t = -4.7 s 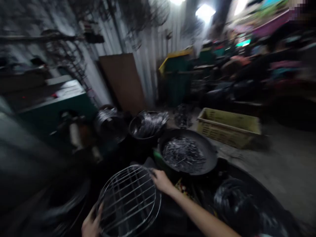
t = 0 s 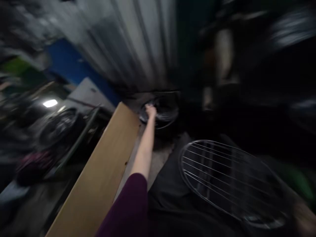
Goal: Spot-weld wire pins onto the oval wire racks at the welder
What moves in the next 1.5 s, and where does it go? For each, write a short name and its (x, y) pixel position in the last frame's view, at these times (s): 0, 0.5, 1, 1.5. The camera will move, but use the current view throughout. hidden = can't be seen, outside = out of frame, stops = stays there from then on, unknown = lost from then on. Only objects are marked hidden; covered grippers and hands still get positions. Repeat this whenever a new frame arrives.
thin wire ring: hidden (133, 99) (228, 171) (224, 172)

